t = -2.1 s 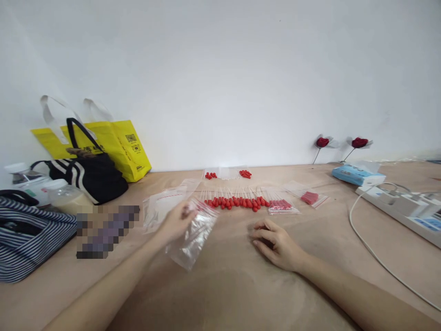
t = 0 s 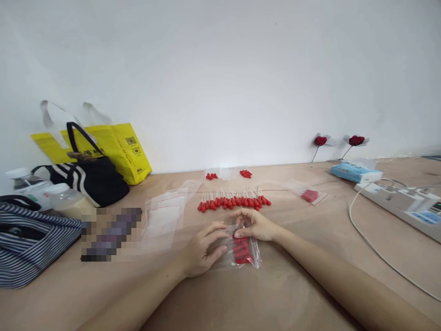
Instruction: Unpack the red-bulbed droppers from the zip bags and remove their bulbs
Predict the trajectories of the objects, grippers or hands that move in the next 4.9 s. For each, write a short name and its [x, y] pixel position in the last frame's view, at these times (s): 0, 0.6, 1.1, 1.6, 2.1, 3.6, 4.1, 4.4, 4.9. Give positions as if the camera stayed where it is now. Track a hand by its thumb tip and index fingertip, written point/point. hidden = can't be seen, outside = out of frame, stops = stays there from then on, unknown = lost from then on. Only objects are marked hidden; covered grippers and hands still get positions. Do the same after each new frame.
clear zip bag: [234, 250] [232, 252] [231, 252] [230, 251] [229, 249] [232, 240] stops
left hand: [224, 247]/[231, 238] [244, 235]/[253, 227] [247, 233]/[252, 237] [242, 230]/[247, 237] [239, 228]/[244, 233] [233, 254]/[238, 228] [232, 252]/[236, 230] stops
right hand: [235, 237]/[232, 220] [252, 239]/[254, 243] [249, 241]/[253, 246] [254, 237]/[254, 245] [250, 236]/[246, 238] [249, 233]/[246, 240] [246, 245]/[242, 237] [241, 250]/[242, 235] [241, 253]/[243, 241]

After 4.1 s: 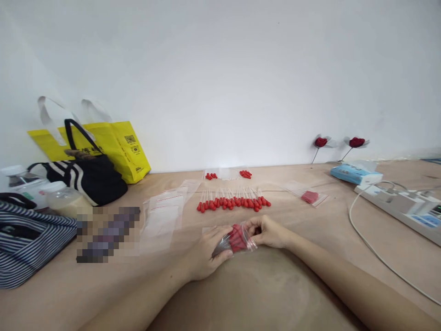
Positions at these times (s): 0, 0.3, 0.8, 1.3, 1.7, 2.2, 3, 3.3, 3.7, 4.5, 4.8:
bunch of red-bulbed droppers: hidden hidden [242, 236] [247, 232] [267, 213] [274, 195] [273, 200] stops
bunch of red-bulbed droppers: hidden hidden hidden hidden [233, 242] [233, 242] [233, 242] [233, 242] [233, 242] [249, 230] [266, 210]
right hand: [244, 246]/[241, 237] [240, 251]/[241, 236] [240, 255]/[242, 242] [250, 236]/[252, 228] [272, 209]/[275, 207] [272, 196]/[276, 198] [276, 196]/[275, 202] [268, 205]/[268, 208] [241, 246]/[241, 237] [254, 231]/[254, 225] [270, 201]/[270, 200]

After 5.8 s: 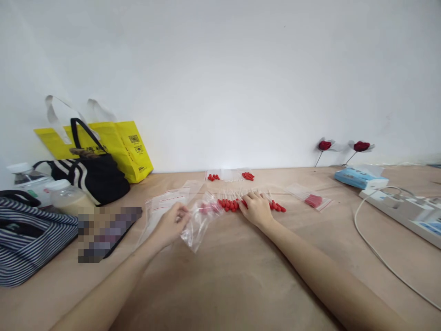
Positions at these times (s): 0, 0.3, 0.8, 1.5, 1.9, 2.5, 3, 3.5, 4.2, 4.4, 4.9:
clear zip bag: [200, 222] [166, 214] [162, 226] stops
clear zip bag: [309, 197] [309, 197] [309, 197] [306, 195] [318, 186] [228, 239] stops
left hand: [191, 215]/[187, 214] [156, 217]/[150, 209] [177, 221]/[178, 209] [204, 236]/[207, 233] [221, 242]/[225, 240] [225, 241]/[230, 226] [239, 251]/[241, 228] [244, 239]/[248, 224] [241, 232]/[247, 235] stops
right hand: [242, 201]/[244, 205] [252, 193]/[251, 195] [256, 200]/[257, 207] [307, 200]/[308, 203] [322, 191]/[321, 191] [239, 251]/[235, 256] [251, 234]/[247, 235] [249, 232]/[247, 236] [251, 238]/[246, 241] [252, 238]/[249, 243] [248, 237]/[245, 239]

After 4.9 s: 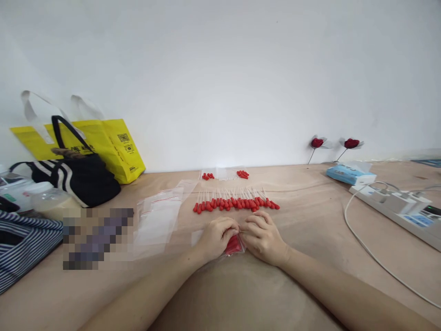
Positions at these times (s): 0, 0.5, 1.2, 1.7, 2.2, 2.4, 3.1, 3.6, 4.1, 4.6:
bunch of red-bulbed droppers: hidden hidden hidden hidden hidden [230, 238] [232, 239] [242, 231] [267, 222] [238, 209]
left hand: [235, 229]/[238, 235] [237, 236]/[237, 239] [229, 231]/[236, 225] [225, 254]/[231, 228] [226, 253]/[231, 232] [226, 253]/[231, 232] [226, 252]/[230, 234] [225, 252]/[230, 234] [225, 253]/[230, 233] [231, 211]/[234, 212]
right hand: [243, 236]/[240, 238] [246, 238]/[247, 247] [247, 236]/[248, 243] [248, 237]/[240, 243] [240, 258]/[236, 244] [240, 258]/[240, 239] [238, 253]/[236, 245] [245, 234]/[249, 227] [267, 219]/[270, 216] [240, 206]/[246, 206]

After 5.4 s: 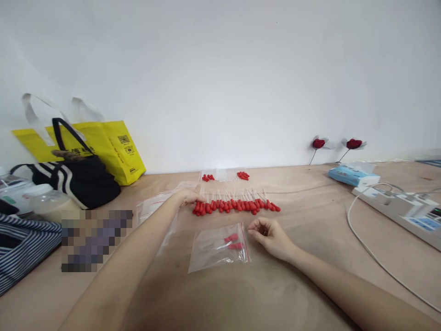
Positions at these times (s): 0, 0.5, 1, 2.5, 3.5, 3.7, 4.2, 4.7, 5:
clear zip bag: [220, 247] [220, 247] [220, 248] [221, 247] [223, 245] [222, 247] [179, 203] [154, 222] [153, 225]
bunch of red-bulbed droppers: [228, 244] [228, 244] [228, 244] [265, 217] [269, 203] stops
left hand: [211, 202]/[203, 200] [208, 202]/[198, 200] [211, 207]/[209, 210] [228, 262]/[231, 238] [219, 247]/[225, 234] [211, 241]/[212, 228] [175, 205]/[171, 207] [178, 217]/[179, 213] [228, 218]/[229, 210]
right hand: [250, 232]/[251, 233] [249, 235]/[249, 238] [244, 239]/[240, 241] [270, 217]/[269, 212] [270, 208]/[262, 200] [271, 210]/[262, 198] [262, 227]/[254, 220] [256, 229]/[251, 229] [254, 231]/[251, 233]

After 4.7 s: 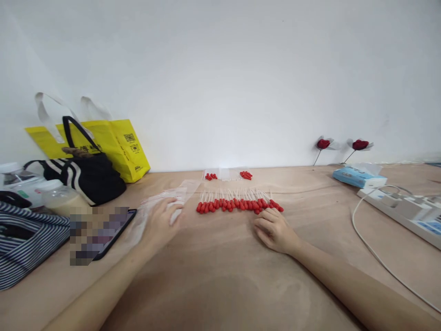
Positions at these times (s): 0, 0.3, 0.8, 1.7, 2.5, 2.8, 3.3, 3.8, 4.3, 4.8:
red dropper bulb: hidden [229, 208] [236, 200] [229, 217] [230, 223] [231, 224] [231, 226] [218, 221] [205, 221] [199, 222]
clear dropper tube: hidden [228, 198] [239, 199] [237, 216] [238, 223] [238, 224] [238, 226] [247, 222] [239, 216] [241, 214]
left hand: [181, 214]/[183, 210] [230, 216]/[232, 209] [238, 207]/[240, 205] [226, 223]/[231, 215] [231, 224]/[233, 221] [230, 224]/[234, 222] [229, 225]/[234, 222] [218, 222]/[224, 222] [205, 224]/[209, 219] [202, 225]/[199, 222]
right hand: [259, 228]/[253, 227] [256, 230]/[253, 232] [256, 230]/[253, 232] [238, 219]/[235, 217] [240, 222]/[235, 222] [241, 223]/[236, 224] [241, 224]/[236, 225] [249, 224]/[244, 223] [252, 224]/[239, 220] [236, 230]/[237, 232]

